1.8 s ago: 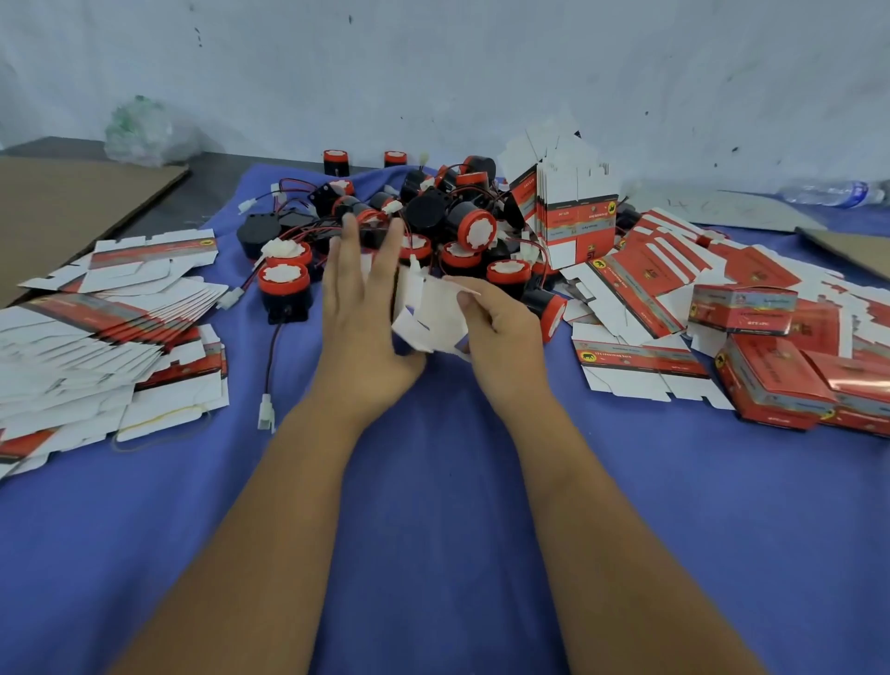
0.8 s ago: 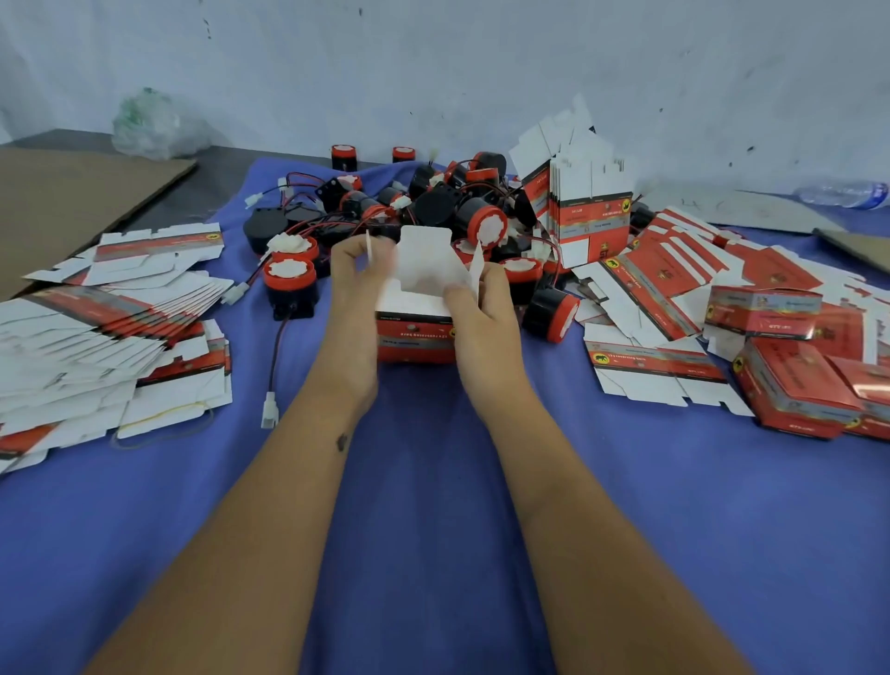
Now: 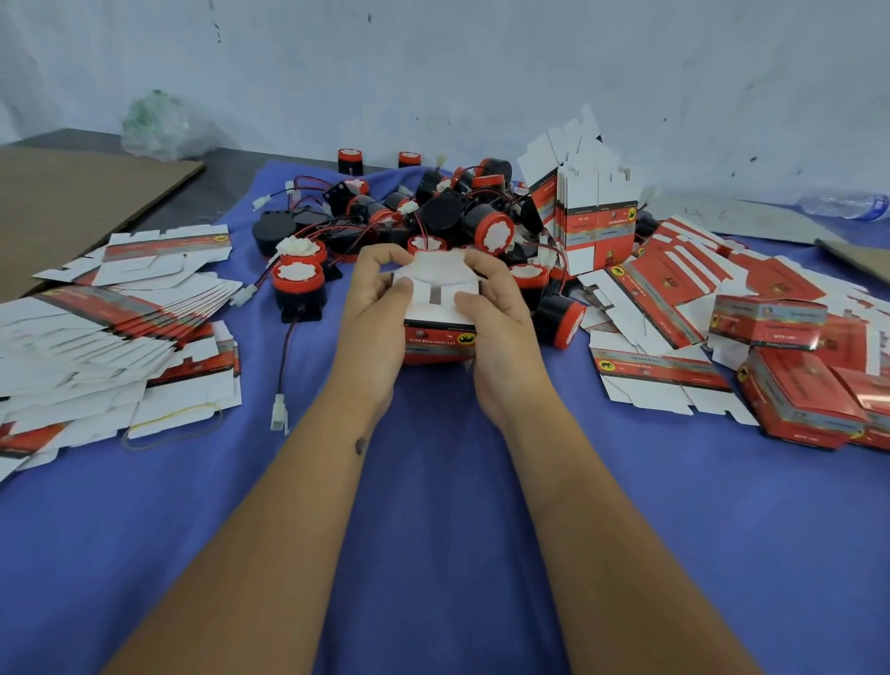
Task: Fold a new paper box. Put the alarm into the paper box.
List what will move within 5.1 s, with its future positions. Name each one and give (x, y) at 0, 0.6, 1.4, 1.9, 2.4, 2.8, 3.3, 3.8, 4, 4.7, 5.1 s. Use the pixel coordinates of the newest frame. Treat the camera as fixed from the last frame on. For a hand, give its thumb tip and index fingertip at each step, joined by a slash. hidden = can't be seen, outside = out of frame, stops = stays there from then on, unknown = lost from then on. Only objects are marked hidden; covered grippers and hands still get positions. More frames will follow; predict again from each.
red and white paper box: (439, 312) (429, 310) (400, 275) (412, 295) (415, 295) (422, 297) (428, 289) (411, 311) (407, 319) (419, 317) (430, 316)
red and black wired alarm: (559, 320) (559, 320) (557, 311) (508, 282) (436, 292) (430, 298) (425, 309) (404, 318) (393, 314) (397, 312) (406, 316)
left hand: (405, 287)/(419, 259) (411, 307)/(413, 248) (410, 288)/(367, 273) (445, 318)/(382, 278) (432, 336)/(398, 284) (433, 346)/(412, 284) (436, 334)/(414, 281) (367, 294)/(390, 275) (369, 288)/(371, 271) (416, 298)/(402, 273) (438, 307)/(412, 265)
right hand: (455, 304)/(446, 262) (455, 291)/(456, 264) (533, 327)/(582, 269) (478, 285)/(510, 248) (419, 313)/(447, 255) (410, 321)/(436, 280) (430, 297)/(439, 298) (442, 303)/(441, 321) (463, 287)/(472, 298) (523, 253)/(453, 285) (458, 285)/(456, 270)

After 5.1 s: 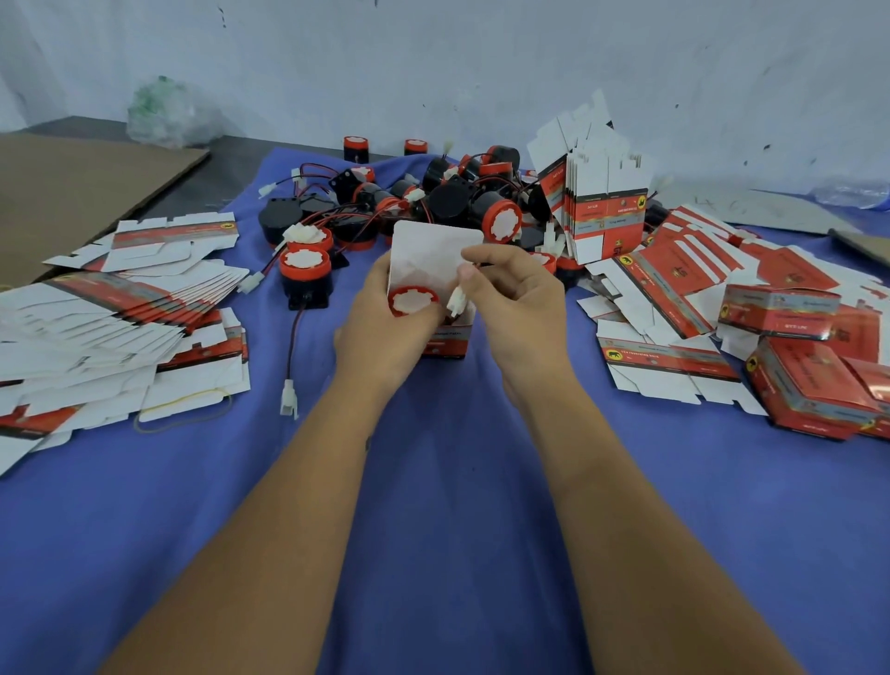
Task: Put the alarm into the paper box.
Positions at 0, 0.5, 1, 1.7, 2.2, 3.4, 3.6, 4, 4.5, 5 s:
red and black wired alarm: (413, 302) (434, 301) (436, 309) (430, 309) (431, 309) (430, 308) (429, 309) (426, 310) stops
left hand: (445, 293)/(419, 251) (430, 302)/(430, 266) (425, 299)/(442, 275) (445, 301)/(426, 271) (448, 301)/(426, 270) (458, 284)/(457, 284) (446, 280)/(446, 292) (439, 285)/(433, 292) (419, 270)/(372, 223) (430, 283)/(425, 249)
right hand: (465, 272)/(464, 256) (484, 267)/(479, 251) (462, 281)/(466, 247) (472, 293)/(468, 282) (466, 299)/(481, 271) (455, 303)/(467, 301) (452, 306)/(463, 305) (460, 301)/(465, 281) (457, 299)/(465, 272) (458, 286)/(442, 293)

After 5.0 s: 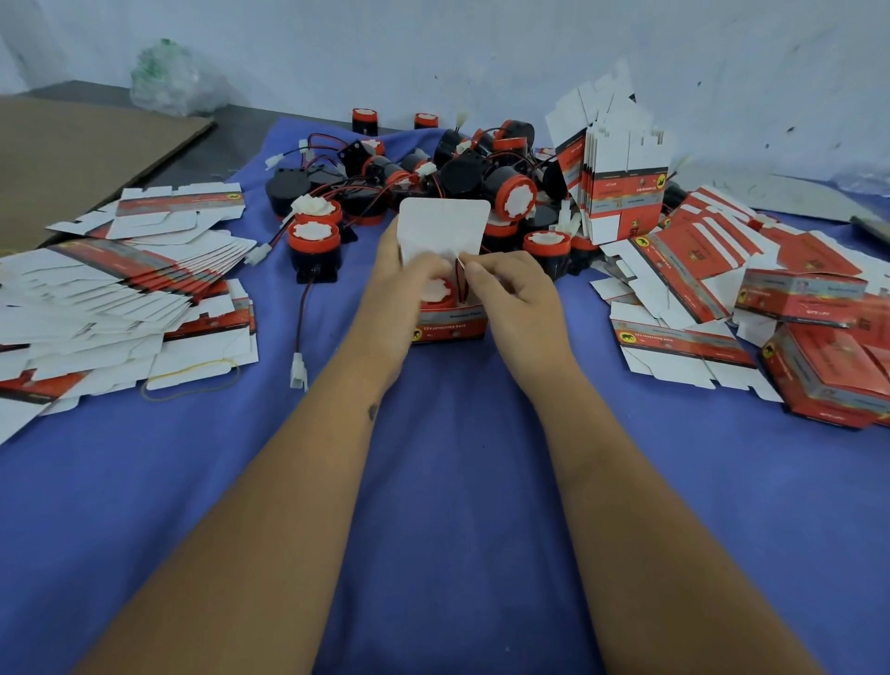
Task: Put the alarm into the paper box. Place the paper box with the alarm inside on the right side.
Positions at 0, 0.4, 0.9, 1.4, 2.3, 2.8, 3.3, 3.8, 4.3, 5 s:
red and white paper box: (448, 295) (449, 302) (451, 305) (464, 306) (455, 294) (452, 298) (451, 301) (449, 295) stops
left hand: (442, 257)/(438, 223) (426, 282)/(434, 227) (417, 266)/(427, 253) (415, 237)/(446, 255) (444, 302)/(456, 257) (427, 282)/(446, 252) (416, 290)/(441, 260) (414, 277)/(429, 249) (422, 292)/(442, 269) (439, 296)/(439, 280)
right hand: (472, 261)/(455, 268) (463, 279)/(466, 263) (477, 281)/(474, 284) (506, 279)/(493, 274) (467, 297)/(465, 265) (477, 277)/(470, 260) (476, 284)/(465, 263) (480, 279)/(474, 264) (484, 284)/(477, 276) (484, 301)/(477, 290)

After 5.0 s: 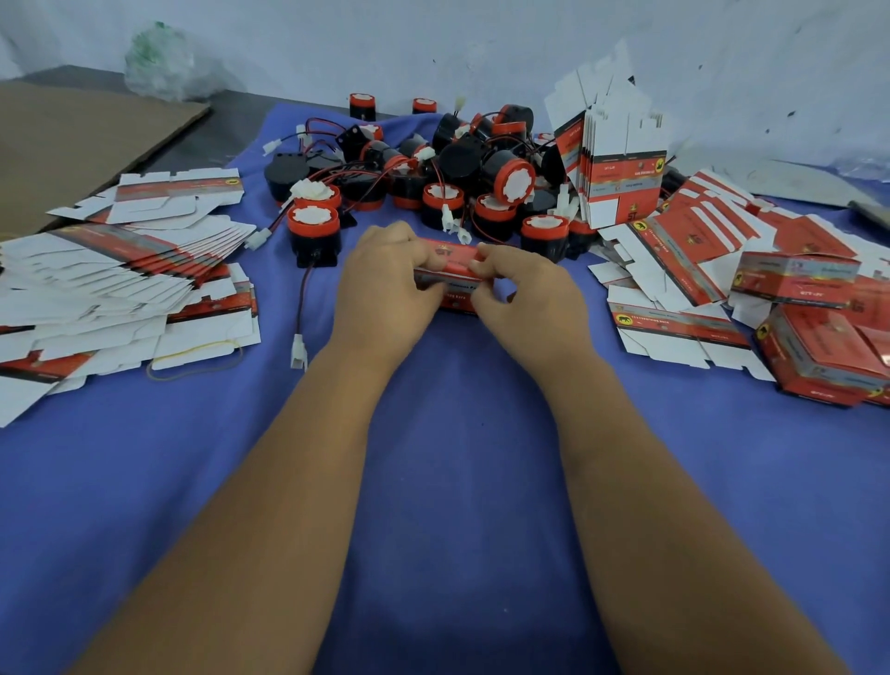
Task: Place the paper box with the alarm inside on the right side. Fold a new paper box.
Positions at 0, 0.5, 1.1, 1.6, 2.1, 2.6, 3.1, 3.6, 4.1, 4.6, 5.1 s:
red and white paper box: (452, 274) (450, 262) (631, 217) (737, 297) stops
stack of flat box blanks: (125, 277) (125, 277) (125, 277) (125, 277) (125, 277) (143, 257) (329, 202) (356, 234) (277, 237) (256, 252) (224, 270)
red and white paper box: hidden hidden hidden hidden hidden hidden hidden (520, 240) (444, 237) (489, 233) (444, 209)
left hand: (437, 278)/(438, 263) (432, 275)/(444, 265) (421, 280)/(425, 245) (422, 287)/(442, 280) (69, 211)/(44, 184) (134, 261)/(103, 247) (326, 237)/(300, 201) (484, 273)/(500, 228) (393, 238)/(404, 209) (405, 251)/(409, 213) (401, 215)/(318, 158)
right hand: (482, 283)/(475, 273) (464, 287)/(465, 266) (604, 239)/(653, 215) (537, 271)/(549, 237) (195, 317)/(188, 280) (191, 248)/(216, 260) (426, 244)/(419, 248) (526, 253)/(534, 233) (482, 258)/(502, 235) (525, 250)/(564, 213) (493, 244)/(532, 208)

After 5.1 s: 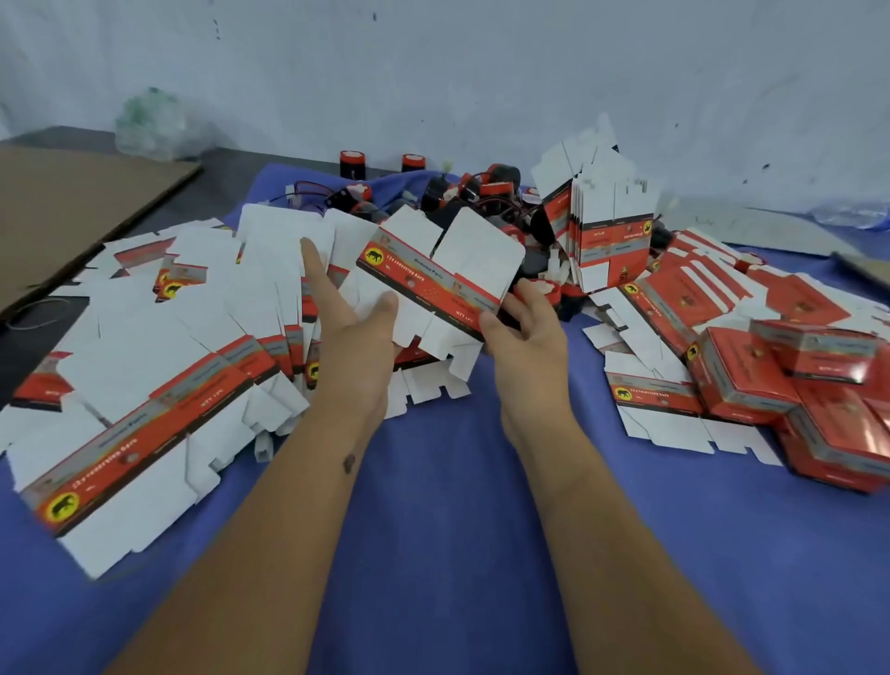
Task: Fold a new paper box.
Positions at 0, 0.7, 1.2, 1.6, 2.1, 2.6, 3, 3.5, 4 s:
red and white paper box: (434, 283) (454, 281) (448, 283) (435, 286) (432, 274) (462, 313) (486, 309) (449, 324) (460, 328)
left hand: (389, 291)/(303, 236) (426, 293)/(374, 253) (409, 292)/(418, 274) (366, 289)/(388, 277) (375, 280)/(375, 240) (500, 345)/(474, 244) (488, 322)/(463, 233) (427, 280)/(435, 264) (425, 297)/(435, 248)
right hand: (485, 316)/(524, 277) (490, 294)/(521, 261) (487, 304)/(509, 273) (433, 332)/(498, 273) (473, 318)/(465, 290) (497, 284)/(485, 257) (540, 286)/(514, 288) (473, 321)/(469, 294) (503, 284)/(467, 269)

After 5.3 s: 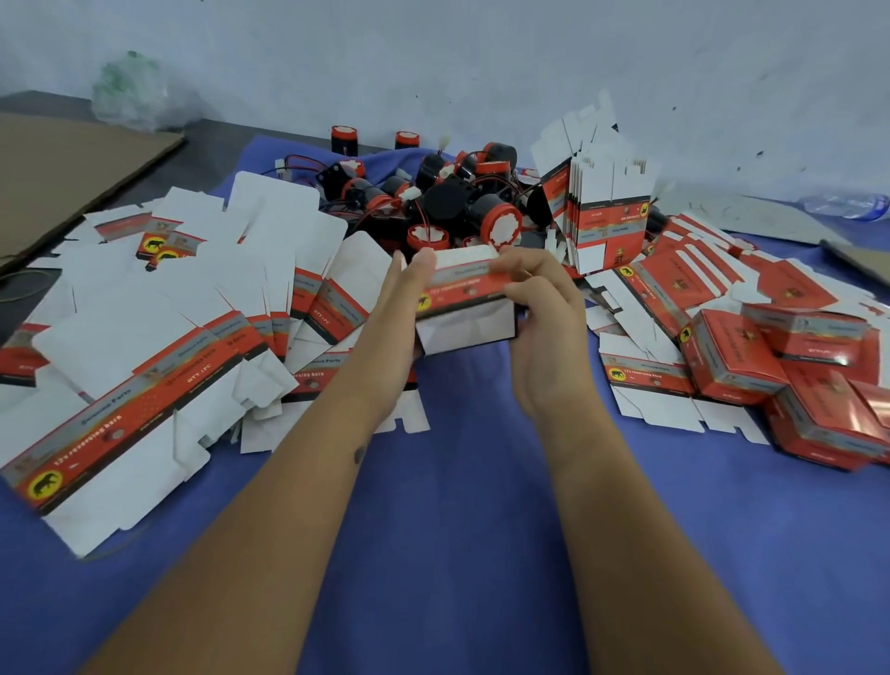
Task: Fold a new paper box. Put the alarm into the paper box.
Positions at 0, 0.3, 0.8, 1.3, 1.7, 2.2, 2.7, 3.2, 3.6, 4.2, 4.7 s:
stack of flat box blanks: (188, 334) (188, 334) (135, 361) (119, 371) stops
red and white paper box: (463, 295) (412, 271) (430, 261) (409, 285) (455, 301) (433, 285) (440, 284) (438, 288) (425, 293) (421, 295) (438, 307)
red and black wired alarm: (539, 277) (539, 277) (513, 294) (539, 290) (546, 270) (451, 299) (442, 305) (430, 315) (408, 302) (398, 302) (418, 315)
left hand: (445, 252)/(444, 256) (446, 293)/(384, 252) (461, 284)/(403, 254) (436, 312)/(377, 258) (483, 338)/(431, 259) (449, 341)/(419, 276) (457, 345)/(427, 280) (445, 340)/(423, 277) (433, 328)/(401, 269) (424, 292)/(399, 250) (433, 313)/(429, 274)
right hand: (505, 290)/(492, 270) (561, 281)/(556, 245) (494, 315)/(517, 280) (516, 287)/(563, 273) (516, 265)/(560, 235) (422, 315)/(442, 251) (434, 304)/(439, 258) (439, 299)/(442, 308) (479, 319)/(482, 342) (473, 276)/(431, 296) (463, 289)/(455, 267)

